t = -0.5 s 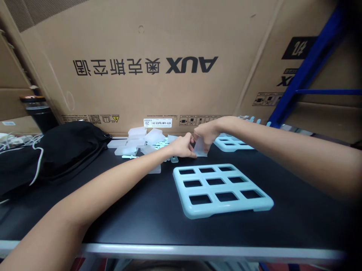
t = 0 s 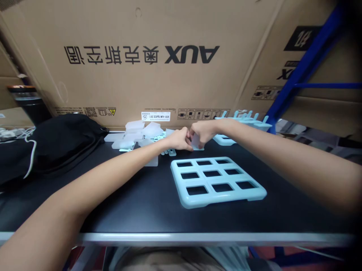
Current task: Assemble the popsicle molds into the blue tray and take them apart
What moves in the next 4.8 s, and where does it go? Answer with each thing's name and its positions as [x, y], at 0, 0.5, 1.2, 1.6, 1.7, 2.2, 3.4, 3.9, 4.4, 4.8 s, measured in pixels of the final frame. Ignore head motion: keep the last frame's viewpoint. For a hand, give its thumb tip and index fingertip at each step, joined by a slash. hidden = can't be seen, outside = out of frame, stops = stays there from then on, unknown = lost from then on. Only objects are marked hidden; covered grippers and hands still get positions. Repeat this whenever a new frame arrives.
translucent popsicle mold cup: [196, 142] [196, 142] [206, 130] [201, 129] [199, 131] [195, 137] [223, 103] [204, 122] [204, 123] [194, 129]
light blue mold lid: [197, 148] [198, 149] [197, 133] [186, 129] [183, 131] [182, 143] [203, 115] [187, 129] [189, 121] [187, 117]
light blue popsicle stick: hidden [166, 150] [166, 131] [181, 119] [182, 121] [184, 129] [191, 125] [182, 128] [182, 119] [182, 115]
left hand: [192, 151]/[191, 138] [163, 155]/[163, 154] [163, 128]/[164, 129] [180, 117]/[179, 115] [184, 117]/[182, 116] [192, 116]/[186, 120] [193, 129]/[196, 134] [186, 136]/[185, 123] [188, 120]/[184, 120] [195, 115]/[193, 108]
right hand: [202, 149]/[195, 143] [198, 150]/[195, 144] [202, 134]/[207, 129] [196, 129]/[201, 124] [194, 134]/[199, 128] [191, 146]/[186, 135] [224, 108]/[228, 85] [205, 126]/[204, 113] [206, 123]/[205, 117] [189, 142]/[189, 129]

